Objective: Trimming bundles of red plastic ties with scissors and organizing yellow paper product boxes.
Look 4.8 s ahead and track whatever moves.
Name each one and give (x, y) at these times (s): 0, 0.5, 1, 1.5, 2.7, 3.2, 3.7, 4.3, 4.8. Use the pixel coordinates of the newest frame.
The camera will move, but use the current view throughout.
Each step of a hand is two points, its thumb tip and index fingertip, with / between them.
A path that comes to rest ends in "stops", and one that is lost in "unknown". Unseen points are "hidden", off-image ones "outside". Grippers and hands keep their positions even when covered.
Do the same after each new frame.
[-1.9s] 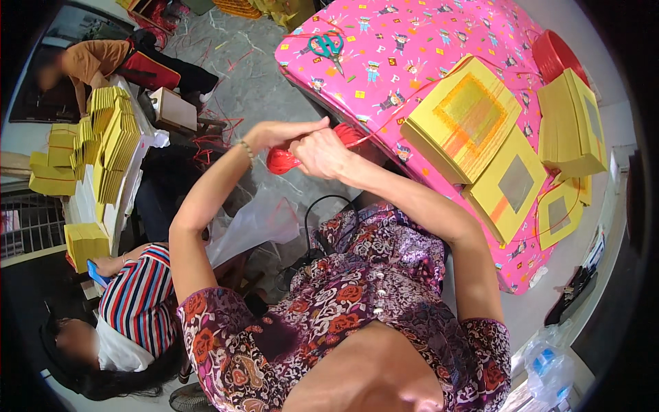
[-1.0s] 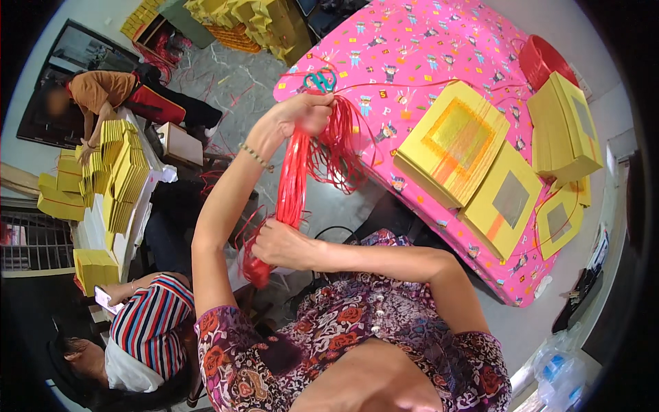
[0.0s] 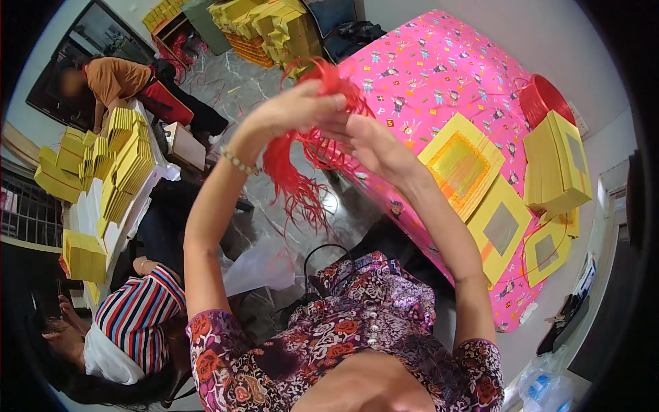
bundle of red plastic ties: (299, 139) (327, 142) (335, 138) (349, 146) (303, 134) (302, 136) (304, 134) (305, 130) (294, 125)
teal-handled scissors: (335, 108) (335, 108) (335, 108) (335, 108) (335, 108) (337, 107) (358, 136) (359, 137) (394, 133)
left hand: (342, 102)/(337, 110) (340, 158)/(337, 153) (317, 181)/(323, 177) (307, 216)/(311, 206) (312, 101)/(327, 118) (314, 106)/(327, 123) unknown
right hand: (349, 126)/(321, 110) (321, 106)/(306, 111) (360, 57)/(362, 67) (388, 58)/(379, 68) (352, 130)/(345, 119) (343, 133)/(342, 133) (369, 132)/(366, 125) (370, 130)/(369, 122) (396, 158)/(384, 147)

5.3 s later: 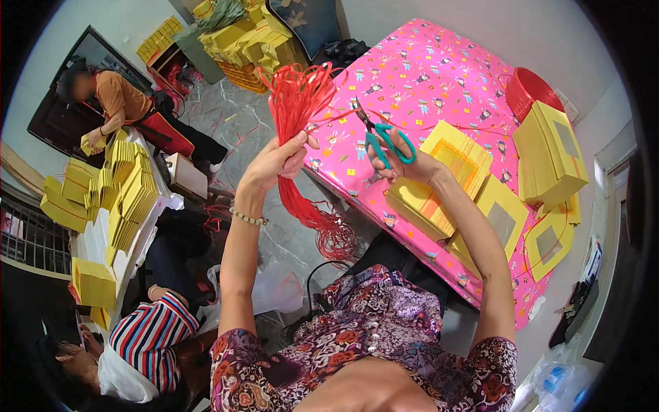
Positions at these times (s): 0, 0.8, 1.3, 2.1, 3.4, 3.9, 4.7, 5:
bundle of red plastic ties: (290, 154) (306, 164) (312, 171) (315, 178) hidden (315, 185) (330, 186) (343, 192)
teal-handled scissors: (379, 137) (392, 140) (398, 136) (406, 154) (380, 155) (390, 168) (386, 152) (396, 146)
left hand: (301, 131)/(315, 147) (311, 161)/(320, 178) (317, 174)/(324, 192) (322, 185)/(324, 199) unknown
right hand: (396, 128)/(375, 154) (405, 139)/(369, 171) (404, 134)/(369, 164) (437, 155)/(394, 186) (411, 161)/(379, 191) (433, 173)/(387, 205) (398, 168)/(371, 200) (402, 163)/(376, 194)

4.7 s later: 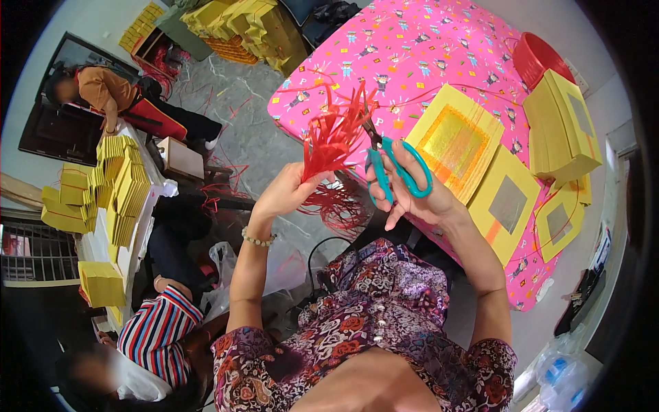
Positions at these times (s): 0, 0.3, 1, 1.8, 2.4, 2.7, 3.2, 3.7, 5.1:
bundle of red plastic ties: (324, 160) (339, 165) (346, 176) (324, 156) (336, 151) (340, 152) (340, 152) (341, 154) (347, 164)
teal-handled scissors: (384, 154) (392, 149) (396, 146) (407, 160) (387, 172) (386, 168) (385, 166) (386, 165) (398, 157)
left hand: (326, 175)/(329, 175) (324, 184)/(333, 164) (325, 188)/(333, 168) (333, 167)/(341, 178) (349, 159)/(353, 170) (350, 161)/(355, 168) (351, 160)/(356, 171) (351, 163)/(354, 172) (349, 179)/(351, 180)
right hand: (401, 140)/(371, 175) (404, 134)/(376, 169) (411, 133)/(384, 165) (441, 160)/(392, 187) (402, 167)/(372, 189) (400, 168)/(372, 187) (395, 168)/(377, 188) (398, 163)/(375, 187) (408, 154)/(392, 181)

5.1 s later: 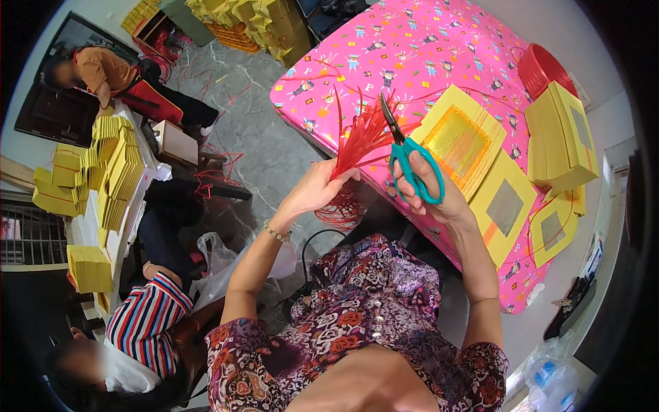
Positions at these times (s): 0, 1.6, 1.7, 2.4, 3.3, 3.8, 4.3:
bundle of red plastic ties: (350, 157) (355, 166) (354, 166) (343, 145) (360, 139) stops
teal-handled scissors: (406, 151) (407, 163) (406, 163) (393, 187) (389, 166) stops
left hand: (351, 171)/(353, 173) (354, 187)/(352, 194) (354, 187)/(352, 194) (344, 157)/(345, 159) (352, 161)/(356, 141) stops
right hand: (417, 150)/(398, 175) (425, 159)/(396, 187) (426, 159)/(397, 186) (411, 189)/(377, 204) (381, 173)/(378, 176) (389, 171)/(374, 182) (385, 170)/(371, 180)

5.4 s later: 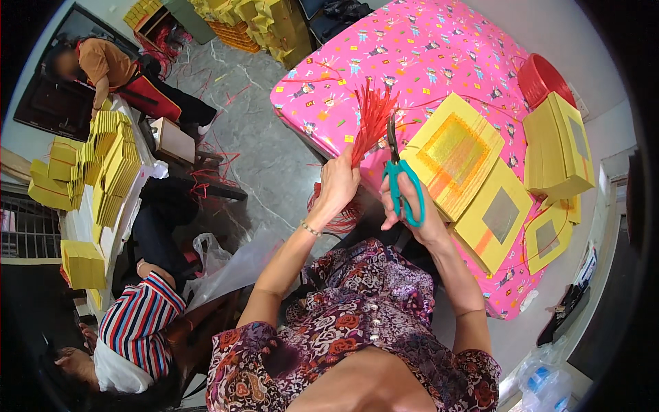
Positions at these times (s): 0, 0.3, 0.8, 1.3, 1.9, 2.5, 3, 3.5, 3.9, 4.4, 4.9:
bundle of red plastic ties: (362, 146) (367, 149) (366, 152) (365, 153) (359, 156) (349, 159) (347, 152) (354, 157) (355, 147) (361, 149) (299, 148)
teal-handled scissors: (398, 173) (403, 176) (399, 183) (400, 186) (400, 164) (450, 147) (409, 198) (405, 187) (392, 182) (390, 184) (453, 137)
left hand: (353, 161)/(354, 151) (356, 165)/(359, 153) (355, 168)/(359, 157) (353, 169)/(356, 159) (360, 172)/(360, 170) (361, 175)/(364, 185) (351, 155)/(367, 178) (350, 152)/(365, 182) (357, 148)/(371, 174) (365, 155)/(364, 169) (299, 105)/(321, 133)
right hand: (401, 174)/(384, 187) (409, 176)/(394, 195) (401, 184)/(394, 203) (400, 186)/(393, 205) (401, 162)/(396, 182) (441, 157)/(443, 166) (417, 211)/(400, 215) (406, 185)/(391, 202) (383, 191)/(381, 196) (384, 185)/(378, 193) (450, 154)/(465, 148)

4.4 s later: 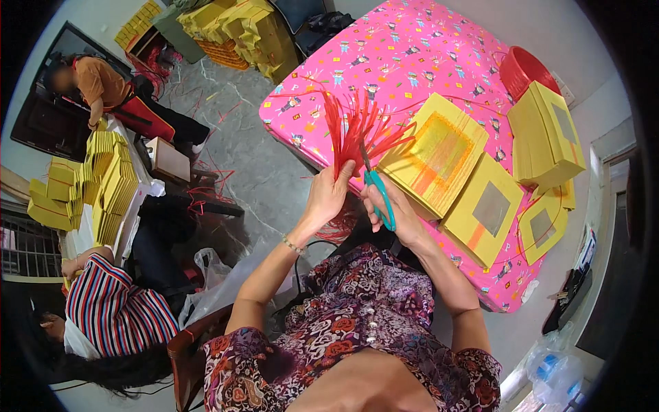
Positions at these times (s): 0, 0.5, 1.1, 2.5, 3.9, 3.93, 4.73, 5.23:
bundle of red plastic ties: (346, 154) (285, 156) (308, 140) (372, 164) (355, 136) (352, 144) (360, 146) (337, 161)
teal-handled scissors: (373, 183) (434, 134) (440, 152) (440, 152) (440, 152) (440, 152) (440, 152) (439, 144)
left hand: (349, 159)/(351, 174) (282, 116)/(306, 141) outside/(325, 23) (223, 199)/(221, 200) (337, 190)/(331, 176) (340, 196)/(336, 179) (365, 182)/(364, 180) (350, 174)/(359, 183)
right hand: (368, 185)/(364, 195) (433, 151)/(447, 144) (276, 144)/(283, 137) outside (347, 86)/(353, 107) (344, 90)/(351, 113) (345, 142)/(346, 154) (438, 156)/(451, 144)

